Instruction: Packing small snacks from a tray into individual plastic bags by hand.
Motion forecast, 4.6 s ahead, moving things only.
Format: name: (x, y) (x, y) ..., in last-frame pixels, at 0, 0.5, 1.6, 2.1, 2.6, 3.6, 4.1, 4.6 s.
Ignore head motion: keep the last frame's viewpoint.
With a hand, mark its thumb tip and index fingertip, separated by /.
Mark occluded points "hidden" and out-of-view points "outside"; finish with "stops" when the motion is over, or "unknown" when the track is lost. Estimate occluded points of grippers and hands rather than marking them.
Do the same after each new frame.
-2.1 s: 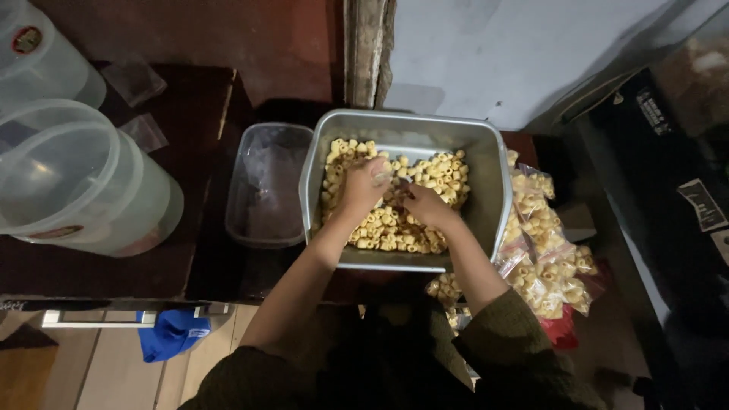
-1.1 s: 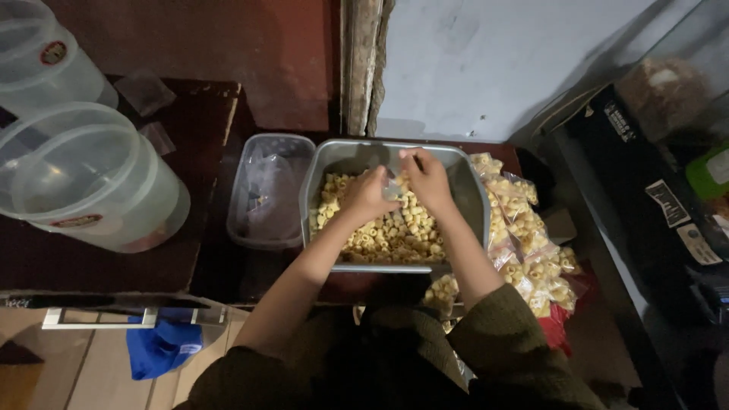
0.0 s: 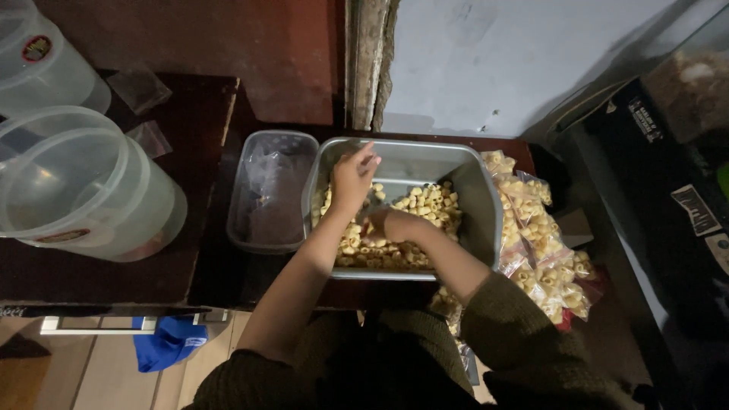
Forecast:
small clear plastic bag of snacks: (367, 166) (374, 172) (367, 171) (378, 168) (379, 171) (385, 177) stops
handful of yellow ring snacks: hidden hidden hidden hidden (412, 166) (395, 166) (391, 169) (387, 164)
left hand: (380, 163)/(374, 145) (386, 181)/(369, 157) (395, 166)/(368, 159) (389, 171)/(358, 134) (386, 170)/(394, 155) (397, 192)/(384, 164) (405, 200)/(385, 180) (399, 187)/(395, 165)
right hand: (359, 242)/(374, 237) (399, 176)/(396, 163) (388, 223)/(382, 187) (369, 226)/(372, 217) (407, 167)/(402, 159) (402, 163)/(396, 157) (402, 162)/(396, 168) (413, 166)/(414, 186)

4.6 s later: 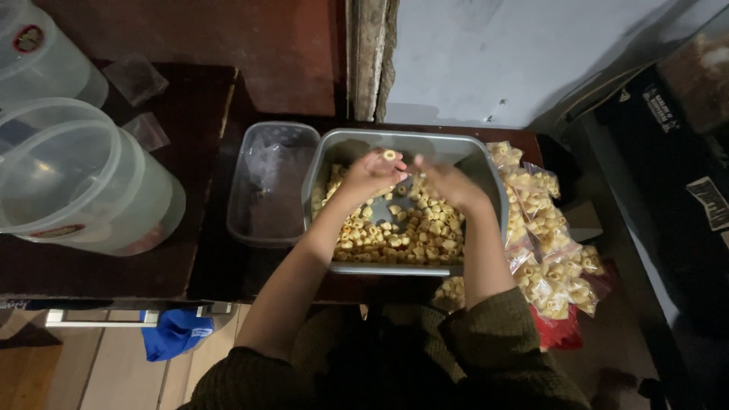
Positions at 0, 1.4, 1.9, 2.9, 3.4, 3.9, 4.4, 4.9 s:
small clear plastic bag of snacks: (388, 171) (389, 173) (393, 177) (400, 180) (545, 254) (537, 270) stops
left hand: (401, 180)/(398, 157) (403, 186)/(400, 166) (397, 166)/(391, 157) (396, 165)/(396, 161) (249, 190)/(248, 185) (280, 223)/(270, 196) (266, 201)/(269, 198) (349, 222)/(340, 217)
right hand: (416, 159)/(417, 179) (406, 155)/(405, 149) (403, 165)/(408, 159) (416, 165)/(420, 142) (566, 228)/(575, 214) (579, 268)/(588, 260) (566, 270)/(573, 262) (457, 264)/(461, 263)

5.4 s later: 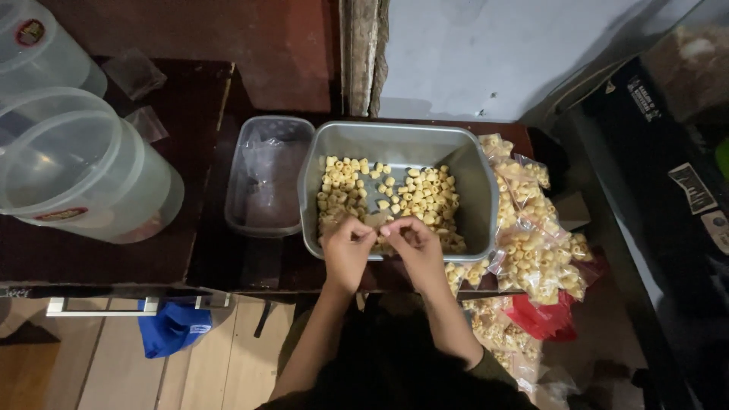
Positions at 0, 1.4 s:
small empty clear plastic bag: (377, 222) (388, 235)
left hand: (371, 231)/(369, 230) (388, 235)/(382, 226)

